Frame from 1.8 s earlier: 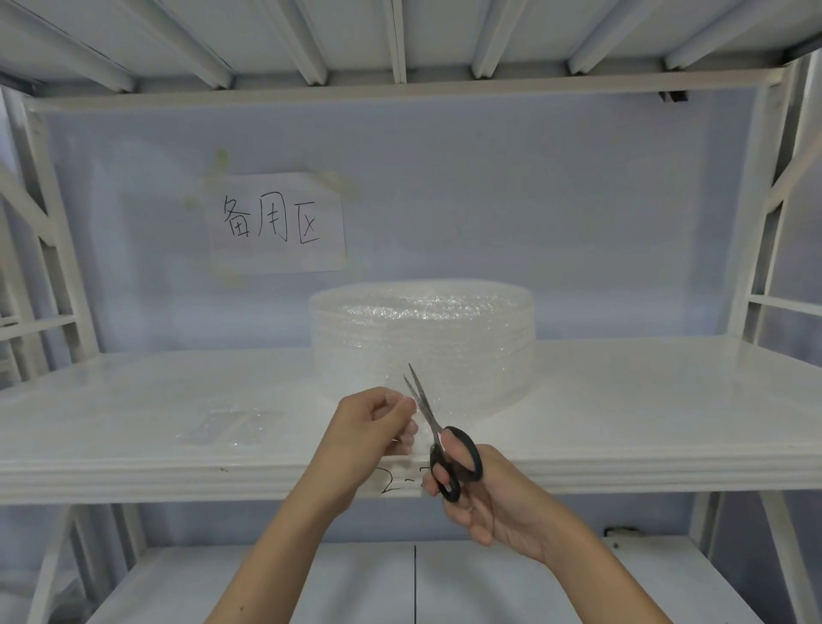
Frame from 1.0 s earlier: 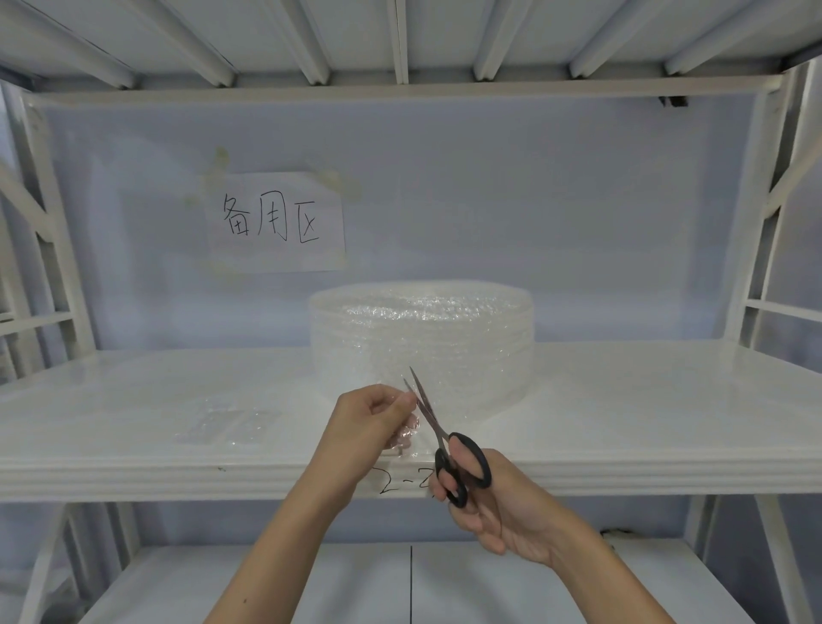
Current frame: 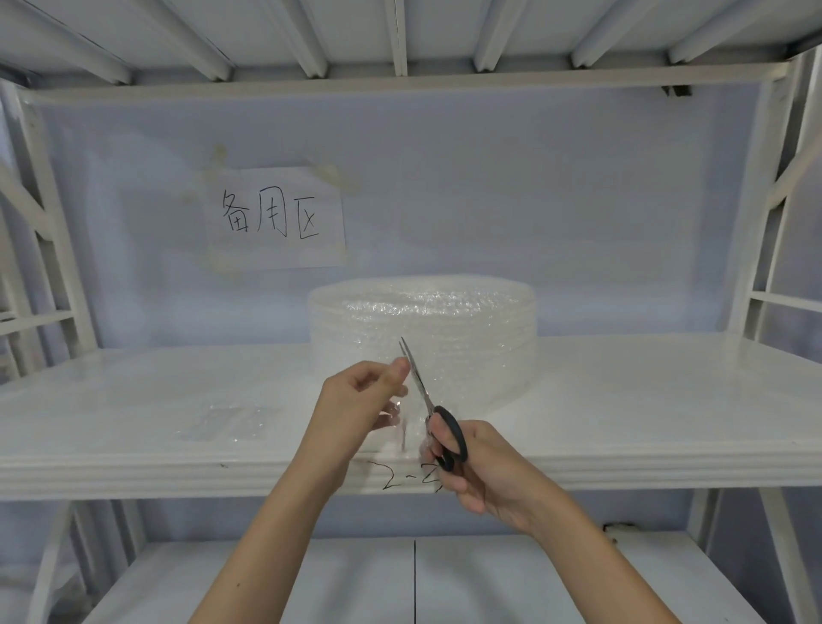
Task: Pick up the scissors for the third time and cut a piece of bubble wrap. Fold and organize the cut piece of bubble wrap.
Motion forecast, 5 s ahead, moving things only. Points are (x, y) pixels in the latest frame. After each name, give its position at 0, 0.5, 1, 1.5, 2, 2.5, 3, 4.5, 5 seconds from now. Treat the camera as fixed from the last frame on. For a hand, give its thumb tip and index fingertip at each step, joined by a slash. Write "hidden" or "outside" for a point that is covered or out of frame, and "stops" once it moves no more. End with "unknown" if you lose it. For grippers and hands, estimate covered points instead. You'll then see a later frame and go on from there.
black-handled scissors: (430, 409) (430, 401) (430, 405) (430, 398) (426, 388) (422, 382) (419, 367) (553, 402) (553, 402)
small piece of clear bubble wrap: (403, 409) (410, 411) (409, 407) (411, 410) (410, 414) (406, 420) (395, 426) (374, 402) (334, 415)
left hand: (404, 355)/(408, 379) (406, 368)/(410, 378) (407, 365)/(410, 375) (410, 366)/(414, 378) (416, 376)/(420, 388) (416, 389)/(420, 402) (404, 406)/(405, 419) (383, 385)/(387, 394) (336, 401)/(333, 391)
right hand: (420, 416)/(433, 459) (420, 405)/(431, 444) (415, 413)/(429, 448) (424, 403)/(427, 450) (419, 391)/(422, 434) (413, 385)/(425, 427) (403, 377)/(412, 415) (397, 402)/(401, 413) (344, 404)/(342, 413)

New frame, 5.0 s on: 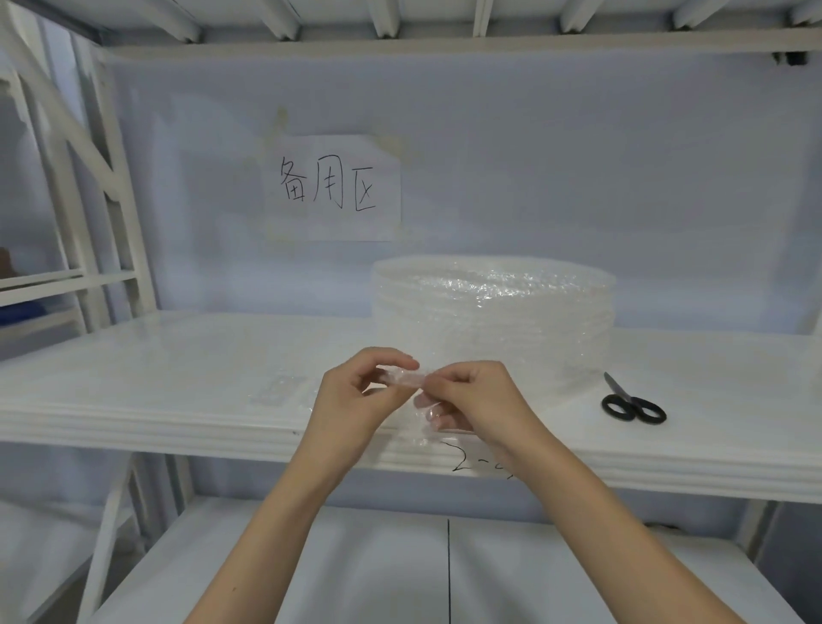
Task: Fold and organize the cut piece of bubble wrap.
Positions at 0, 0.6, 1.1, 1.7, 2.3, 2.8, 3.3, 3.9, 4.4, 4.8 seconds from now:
small piece of clear bubble wrap: (414, 392) (406, 384) (394, 391) (315, 379) (245, 379) (261, 377) (276, 386) (298, 386) (300, 388) (293, 388)
left hand: (418, 378)/(418, 368) (396, 399)/(414, 380) (383, 388)/(402, 377) (295, 379)/(297, 370) (215, 371)/(205, 383) (216, 373)/(211, 390) (224, 380)/(244, 387) (276, 391)/(293, 367) (276, 398)/(288, 382) (266, 400)/(283, 388)
right hand: (422, 381)/(417, 390) (415, 373)/(403, 376) (400, 364)/(393, 367) (332, 355)/(331, 355) (246, 350)/(257, 353) (270, 340)/(277, 340) (315, 385)/(327, 363) (310, 391)/(317, 365) (320, 394)/(317, 379) (311, 394)/(313, 380)

